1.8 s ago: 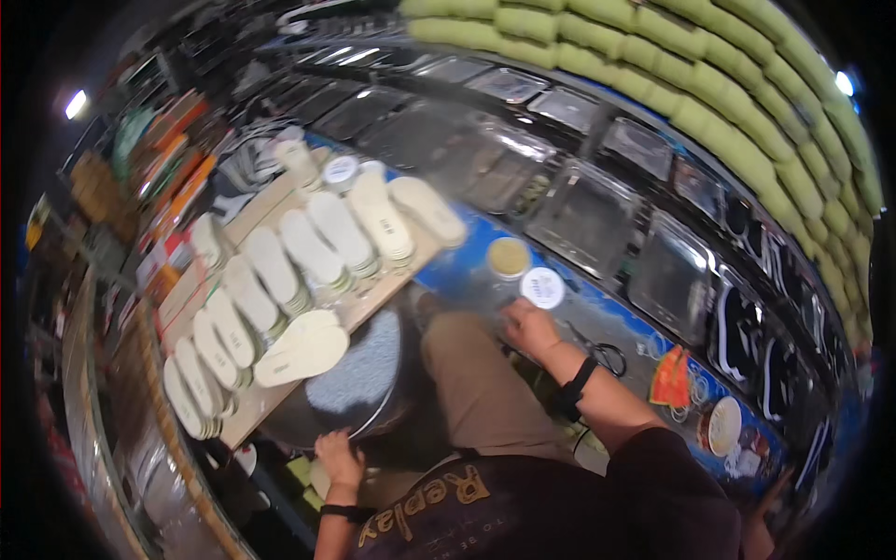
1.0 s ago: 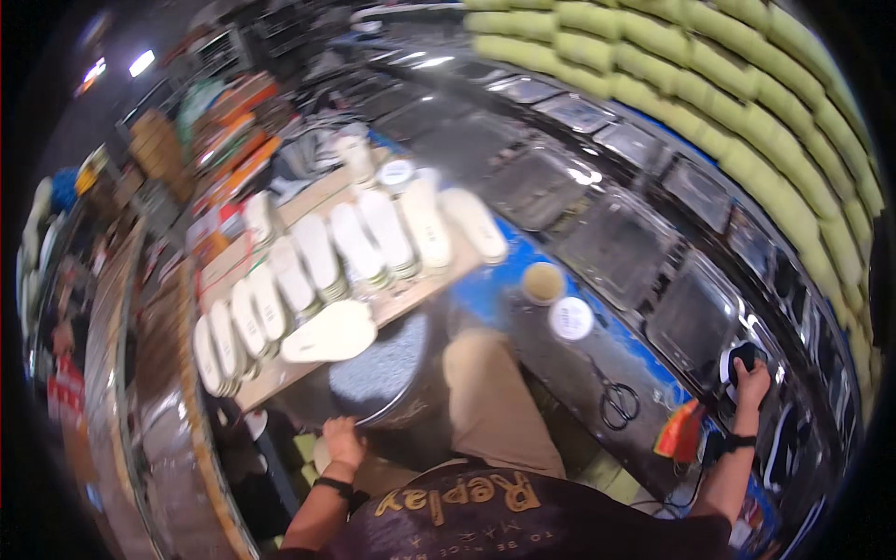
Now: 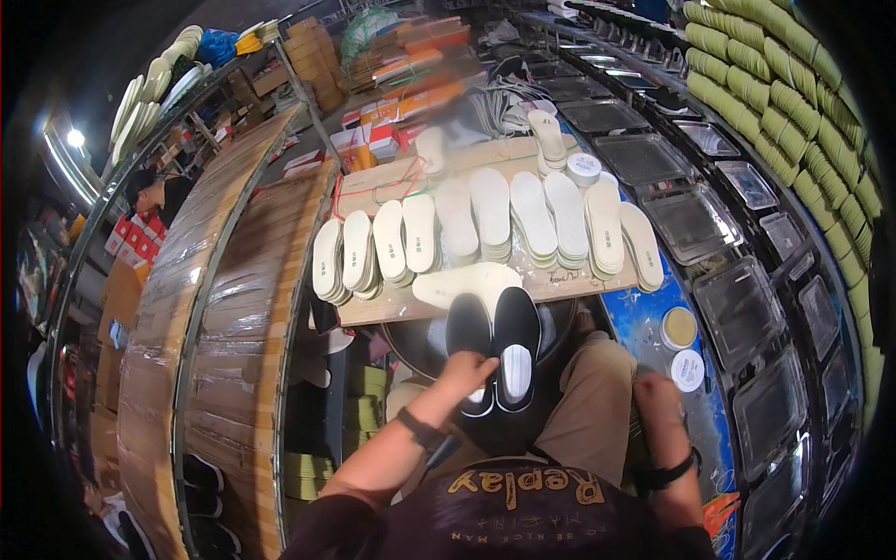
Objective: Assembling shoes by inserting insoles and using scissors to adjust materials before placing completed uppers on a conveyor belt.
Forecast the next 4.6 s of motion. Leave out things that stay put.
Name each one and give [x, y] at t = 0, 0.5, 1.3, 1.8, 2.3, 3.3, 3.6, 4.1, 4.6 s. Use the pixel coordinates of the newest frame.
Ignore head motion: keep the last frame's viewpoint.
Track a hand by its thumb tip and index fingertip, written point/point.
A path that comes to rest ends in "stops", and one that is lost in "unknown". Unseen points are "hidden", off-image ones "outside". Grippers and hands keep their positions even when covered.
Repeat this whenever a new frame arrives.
pair of black slip-on shoes: [493, 347] [448, 352] [436, 383] [441, 385] [485, 356] stops
black scissors: [684, 446] [683, 443] [480, 363] [507, 359] [639, 380] [687, 451] [687, 451] [687, 451] hidden
cream insole with printed logo: [462, 288] [462, 288] [462, 288] [462, 288] [462, 288] [476, 283] [476, 286] [463, 376] [446, 395]
cream insole with printed logo: [484, 272] [484, 272] [484, 272] [484, 272] [484, 272] [493, 273] [435, 261] [523, 361] [551, 379]
left hand: [495, 360]/[483, 369] [444, 360]/[454, 361] [428, 384]/[439, 389] [433, 392]/[439, 384] [469, 376]/[463, 381] [446, 278]/[448, 273] [458, 304]/[454, 299] [451, 376]/[430, 364] [449, 407]/[457, 415]
right hand: [641, 390]/[642, 384] [679, 462]/[699, 444] [485, 392]/[508, 369] [502, 383]/[530, 372] [638, 401]/[652, 394] [631, 399]/[638, 399] [515, 352]/[515, 332] [536, 373]/[546, 353] [549, 397]/[554, 394]

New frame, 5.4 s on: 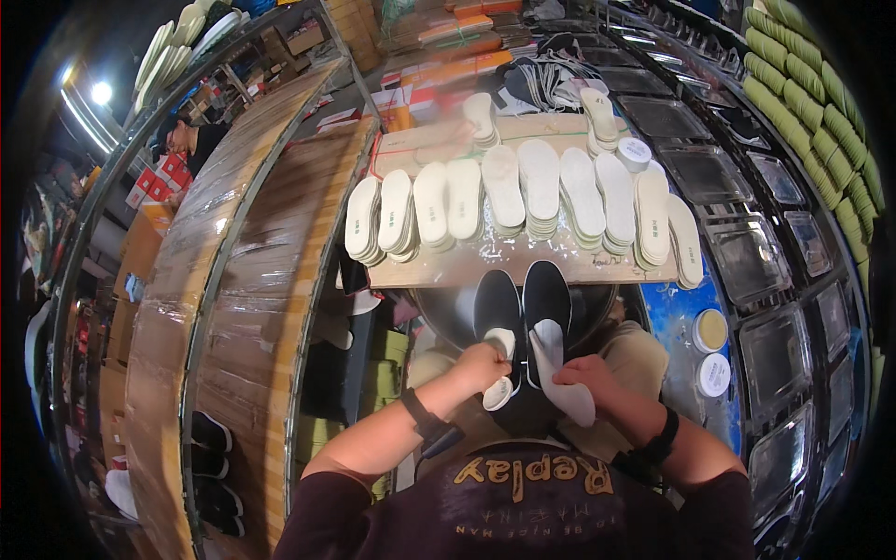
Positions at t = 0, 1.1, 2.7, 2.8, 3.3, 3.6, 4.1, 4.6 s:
pair of black slip-on shoes: [522, 329] [524, 321] [272, 197] [272, 197] hidden hidden hidden hidden
pair of black slip-on shoes: hidden hidden hidden hidden [776, 519] [776, 515] [777, 427] [532, 319]
cream insole with printed logo: [498, 367] [502, 345] hidden hidden hidden hidden hidden hidden
cream insole with printed logo: [560, 372] [553, 333] hidden hidden hidden hidden hidden hidden
left hand: [507, 368]/[499, 364] [506, 361]/[501, 357] [433, 311]/[432, 301] [492, 367]/[495, 349] [485, 384]/[491, 353] [477, 379]/[485, 351] [488, 380]/[493, 354] [502, 364]/[497, 351]
right hand: [554, 377]/[556, 382] [543, 375]/[549, 367] [603, 387]/[604, 382] [617, 379]/[618, 376] [737, 437]/[742, 429] [748, 524]/[766, 522] [742, 443]/[757, 447] [530, 376]/[536, 367]

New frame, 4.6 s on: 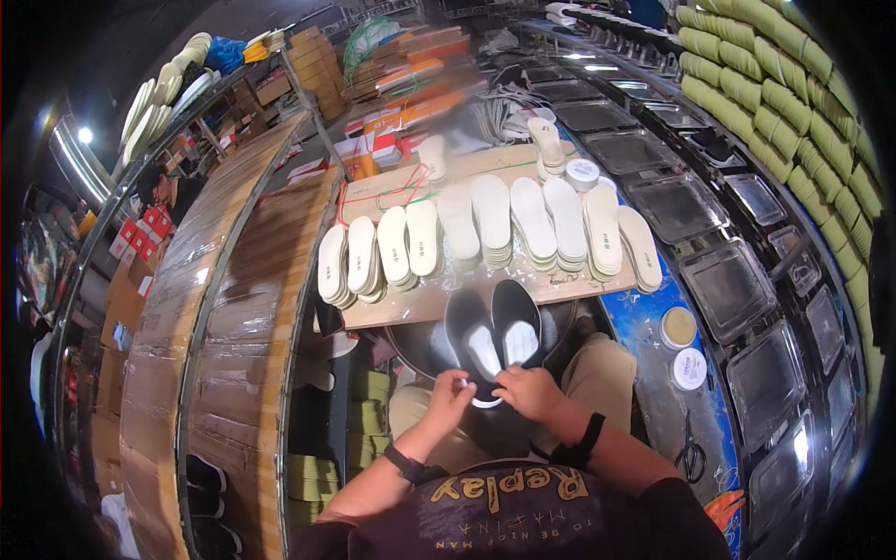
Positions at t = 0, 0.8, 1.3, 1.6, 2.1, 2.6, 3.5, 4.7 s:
pair of black slip-on shoes: [493, 340] [459, 349] [444, 369] [442, 385] [460, 364] [493, 345] [494, 337] [494, 337]
black scissors: [690, 454] [687, 446] [515, 364] [495, 352] [588, 364] [682, 446] hidden hidden
cream insole with printed logo: [603, 227] [603, 227] [603, 227] [603, 227] [603, 227] [603, 227] [601, 220] [456, 376]
cream insole with printed logo: [640, 246] [640, 246] [640, 246] [640, 246] [640, 246] [640, 246] [636, 244] [552, 371]
left hand: [473, 388]/[467, 376] [447, 349]/[462, 350] [438, 364]/[450, 367] [437, 372]/[446, 375] [456, 372]/[457, 373] [504, 332]/[504, 331] [607, 262]/[606, 259] [466, 393]/[460, 387]
right hand: [499, 394]/[505, 385] [688, 461]/[698, 452] [509, 382]/[528, 355] [494, 380]/[516, 358] [582, 375]/[601, 368] [682, 453]/[689, 445] [645, 283]/[647, 281] [554, 387]/[561, 392]

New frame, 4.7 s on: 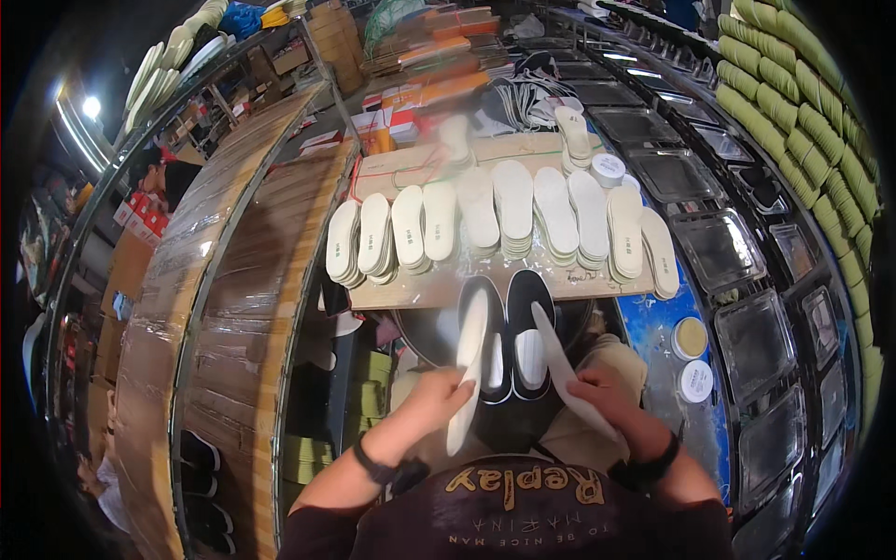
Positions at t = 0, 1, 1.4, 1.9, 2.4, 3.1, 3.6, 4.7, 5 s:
pair of black slip-on shoes: [507, 336] [507, 325] [508, 327] [464, 337] [277, 187] stops
pair of black slip-on shoes: hidden hidden hidden hidden hidden outside [770, 558] [571, 350] [457, 345]
cream insole with printed logo: [468, 371] [482, 362] [486, 359] hidden hidden hidden hidden hidden hidden
cream insole with printed logo: [567, 375] [542, 350] [534, 342] [470, 365] hidden hidden hidden hidden hidden
left hand: [475, 389]/[469, 382] [490, 353]/[489, 351] [517, 349]/[497, 364] [456, 362]/[449, 361] [290, 221]/[293, 215] [451, 391]/[457, 371] [435, 379]/[437, 359] [497, 405]/[493, 386] [442, 403]/[435, 375]
right hand: [566, 390]/[571, 395] [527, 346]/[529, 348] [534, 377]/[539, 375] [572, 364]/[570, 359] [600, 391]/[601, 388] [723, 436]/[725, 434] outside [593, 388]/[607, 376] [489, 405]/[482, 389]

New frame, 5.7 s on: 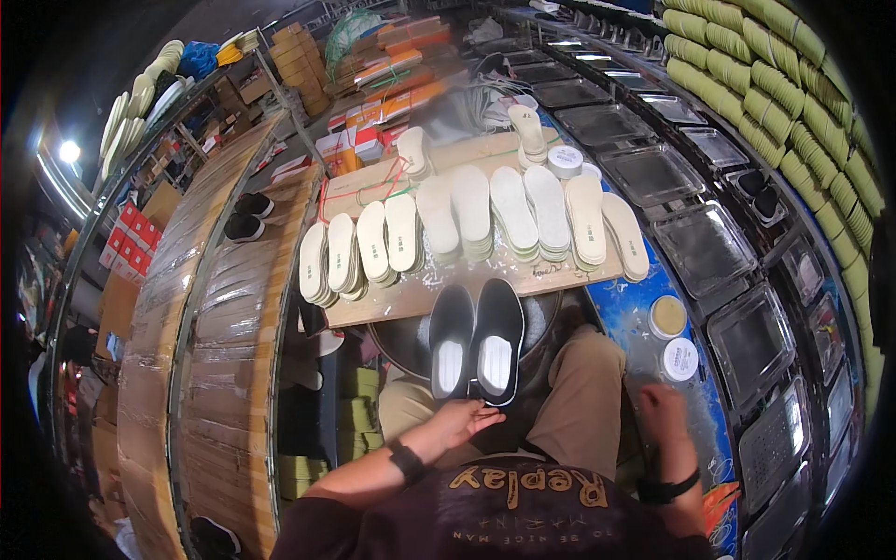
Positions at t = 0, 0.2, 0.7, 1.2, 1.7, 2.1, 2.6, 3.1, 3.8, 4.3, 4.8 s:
pair of black slip-on shoes: [475, 342] [475, 343] [470, 335] [428, 381] [415, 381] [431, 346] [471, 336] stops
black scissors: [672, 446] [671, 448] [651, 410] [477, 361] [532, 363] [666, 430] hidden hidden hidden hidden hidden
white insole with green underside: [512, 207] [512, 207] [512, 207] [512, 207] [512, 207] [512, 207] [512, 207] [509, 202] [377, 337] [444, 369] [450, 350]
white insole with green underside: [546, 207] [546, 207] [546, 207] [546, 207] [546, 207] [546, 207] [546, 207] [545, 199] [544, 279] [476, 364] [491, 348]
left hand: [484, 403]/[493, 403] [463, 366]/[466, 373] [459, 357]/[459, 360] [424, 393]/[428, 386] [420, 368]/[430, 361] [429, 359]/[438, 353] [476, 317]/[472, 316] [529, 250]/[522, 239] [315, 352]/[318, 350] [453, 413]/[452, 408] [465, 374]/[459, 375]
right hand: [646, 398]/[646, 393] [682, 439]/[692, 429] [647, 430]/[661, 411] [472, 385]/[499, 364] [536, 379]/[559, 373] [668, 443]/[678, 431] [624, 353]/[628, 344] [553, 257]/[558, 247] [608, 294]/[605, 283] [495, 418]/[492, 412] [501, 382]/[508, 380]

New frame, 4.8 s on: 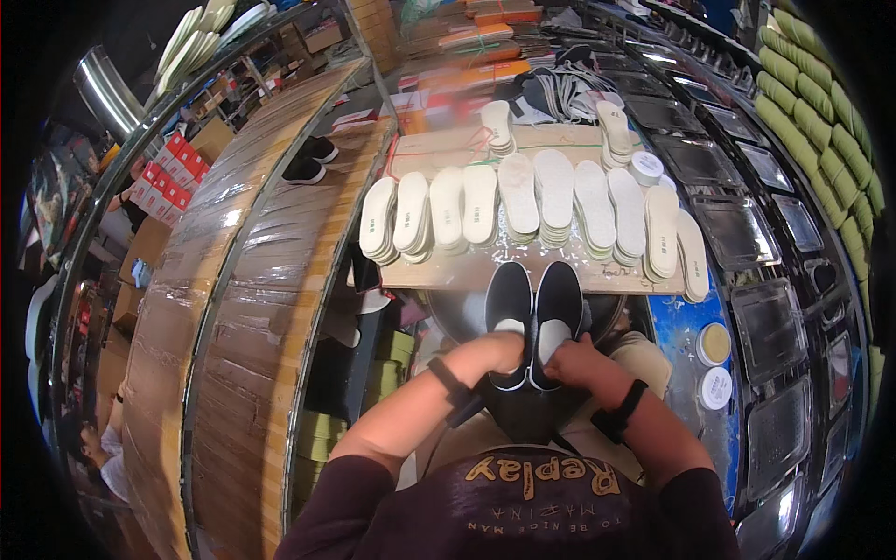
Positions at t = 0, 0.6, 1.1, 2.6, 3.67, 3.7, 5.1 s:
pair of black slip-on shoes: [533, 322] [463, 295] [264, 87] hidden [267, 105] stops
pair of black slip-on shoes: hidden hidden hidden outside [559, 316] [550, 317] [461, 346]
black scissors: hidden hidden hidden [693, 471] [693, 471] [693, 471] [560, 383]
white insole with green underside: [553, 339] [462, 323] hidden hidden hidden hidden hidden
left hand: [518, 359]/[510, 360] [453, 320]/[441, 328] [266, 85]/[268, 83] [470, 362]/[477, 351] [506, 368]/[511, 359] [508, 367]/[512, 356] [443, 362]/[441, 348]
right hand: [551, 374]/[558, 374] [629, 381]/[631, 379] [622, 395]/[620, 385] outside [574, 373]/[584, 364] [553, 371]/[561, 363] [554, 408]/[581, 391]

